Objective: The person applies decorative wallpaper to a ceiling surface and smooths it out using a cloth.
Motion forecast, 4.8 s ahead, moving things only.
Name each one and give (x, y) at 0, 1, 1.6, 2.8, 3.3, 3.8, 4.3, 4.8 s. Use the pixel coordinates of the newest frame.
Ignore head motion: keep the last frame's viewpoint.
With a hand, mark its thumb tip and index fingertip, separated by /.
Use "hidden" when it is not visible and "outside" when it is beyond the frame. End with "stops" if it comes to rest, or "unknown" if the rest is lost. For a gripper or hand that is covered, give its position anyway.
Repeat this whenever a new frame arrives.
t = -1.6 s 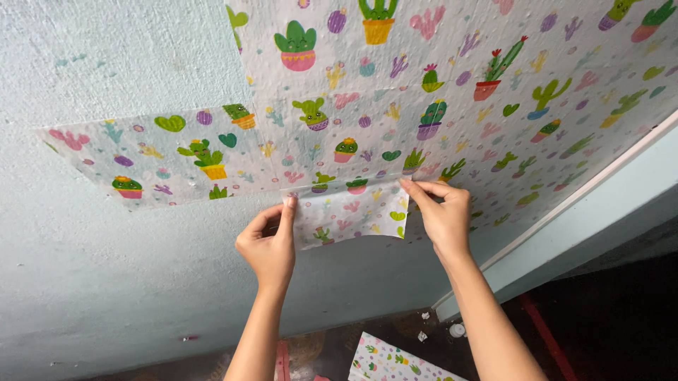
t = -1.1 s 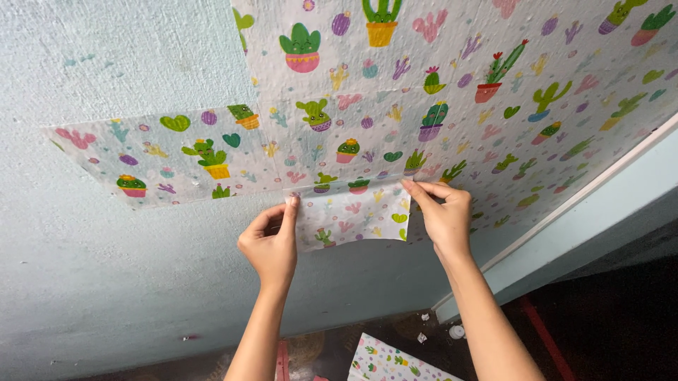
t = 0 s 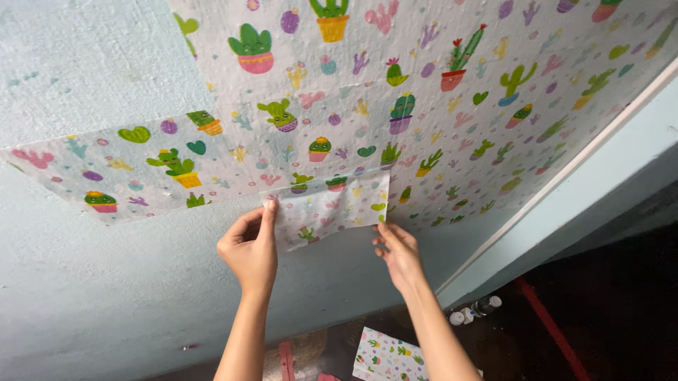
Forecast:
right hand: (382, 226)/(378, 228) (378, 213)/(375, 217) (379, 212)/(377, 217) (389, 173)/(416, 168) (381, 181)/(412, 173) stops

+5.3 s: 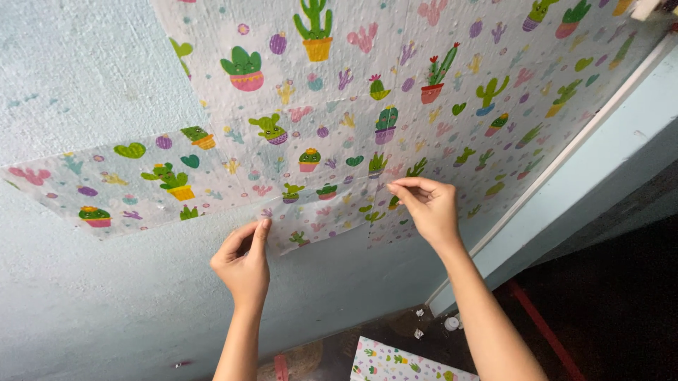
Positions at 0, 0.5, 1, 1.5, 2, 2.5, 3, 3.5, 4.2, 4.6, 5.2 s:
left hand: (264, 223)/(261, 222) (264, 217)/(254, 209) (272, 239)/(264, 233) (272, 247)/(264, 239) (268, 230)/(261, 224) (258, 210)/(254, 210) (257, 208)/(253, 209) stops
right hand: (396, 188)/(392, 182) (379, 185)/(381, 174) (375, 186)/(379, 170) (380, 183)/(379, 173) (385, 198)/(381, 194) (377, 183)/(374, 182) (378, 185)/(377, 179) (378, 182)/(377, 179) stops

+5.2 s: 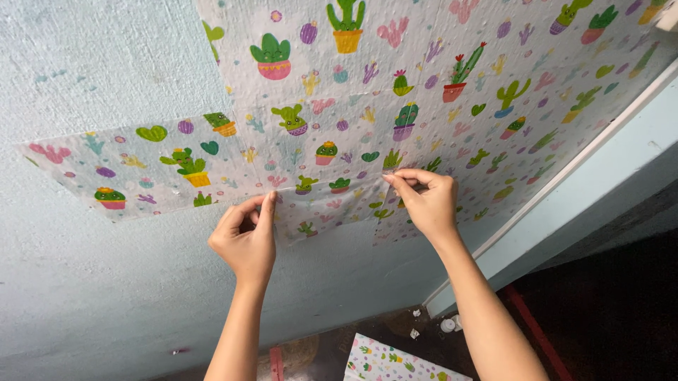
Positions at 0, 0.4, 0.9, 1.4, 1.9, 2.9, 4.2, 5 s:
left hand: (269, 195)/(265, 199) (268, 196)/(263, 198) (268, 195)/(263, 198) (269, 196)/(265, 200) (269, 196)/(265, 199) (265, 198)/(262, 199) (269, 209)/(266, 209) (282, 226)/(274, 228)
right hand: (390, 178)/(392, 173) (389, 177)/(390, 175) (391, 174)/(398, 172) (395, 175)/(400, 178) (384, 202)/(412, 210) (385, 208)/(402, 198) (343, 221)/(369, 184) (333, 244)/(337, 213)

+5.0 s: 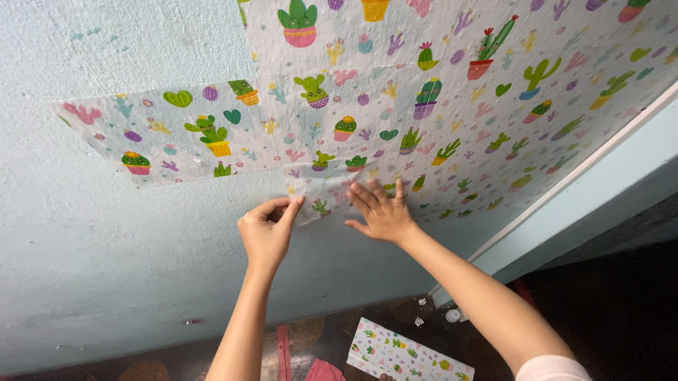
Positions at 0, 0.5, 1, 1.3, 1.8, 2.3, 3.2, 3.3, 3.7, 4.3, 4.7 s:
small cactus-print wallpaper piece: (341, 188) (340, 186) (339, 186) (340, 188) (349, 194) (353, 207) (327, 193) stops
left hand: (298, 199)/(290, 202) (296, 196)/(290, 195) (287, 189)/(283, 187) (290, 187)/(285, 185) (321, 226)/(319, 224) (346, 249)/(342, 248) (290, 190)/(285, 192) stops
right hand: (346, 223)/(352, 191) (348, 199)/(368, 161) (327, 235)/(320, 200) (332, 250)/(317, 222) (381, 169)/(404, 142) (381, 169)/(405, 143) (350, 188)/(382, 156) (349, 188)/(382, 155) (344, 189)/(362, 160) (321, 251)/(312, 227) (340, 206)/(364, 174)

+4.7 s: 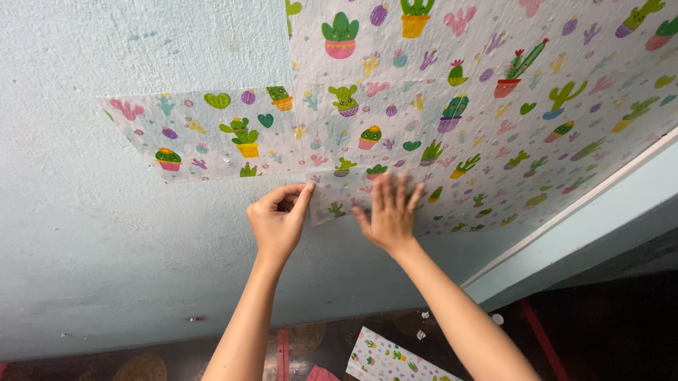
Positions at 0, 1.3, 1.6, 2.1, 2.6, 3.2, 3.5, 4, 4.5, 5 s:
small cactus-print wallpaper piece: (356, 192) (344, 187) (337, 187) stops
left hand: (309, 185)/(304, 186) (308, 183)/(305, 184) (291, 180)/(290, 184) (249, 197)/(255, 202) (235, 199)/(244, 203) (268, 202)/(271, 206) (295, 207)/(293, 206) (282, 208)/(283, 209) (297, 205)/(298, 206) (291, 204)/(293, 204)
right hand: (355, 209)/(381, 178) (331, 199)/(359, 165) (328, 198)/(360, 166) (291, 210)/(321, 174) (314, 227)/(336, 196) (324, 272)/(312, 244) (342, 197)/(374, 168) (337, 234)/(351, 204) (316, 213)/(300, 188) (301, 205)/(287, 176)

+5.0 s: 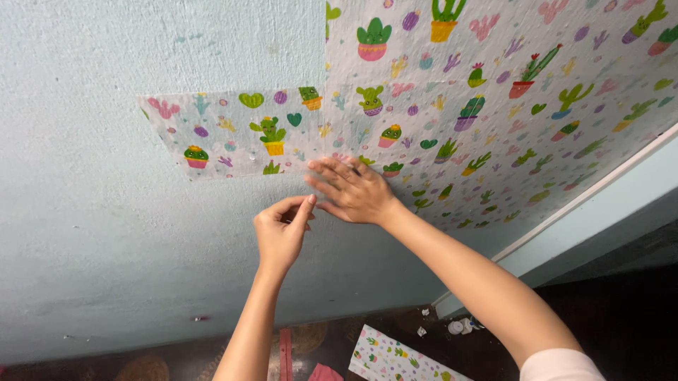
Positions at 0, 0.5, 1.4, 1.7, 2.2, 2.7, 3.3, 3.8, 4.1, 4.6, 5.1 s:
left hand: (311, 199)/(312, 200) (342, 185)/(345, 183) (330, 163)/(324, 176) (293, 171)/(301, 186) (271, 186)/(284, 198) (272, 190)/(285, 203) (334, 194)/(340, 207) (312, 207)/(311, 205) (325, 216)/(319, 209) (324, 225)/(316, 216) (330, 227)/(317, 213)
right hand: (318, 201)/(306, 172) (397, 129)/(430, 92) (376, 165)/(433, 138) (328, 169)/(401, 138) (312, 200)/(354, 169) (298, 203)/(311, 171) (362, 197)/(405, 166) (451, 187)/(492, 174) (443, 201)/(474, 186) (414, 145)/(442, 116) (371, 136)/(388, 103)

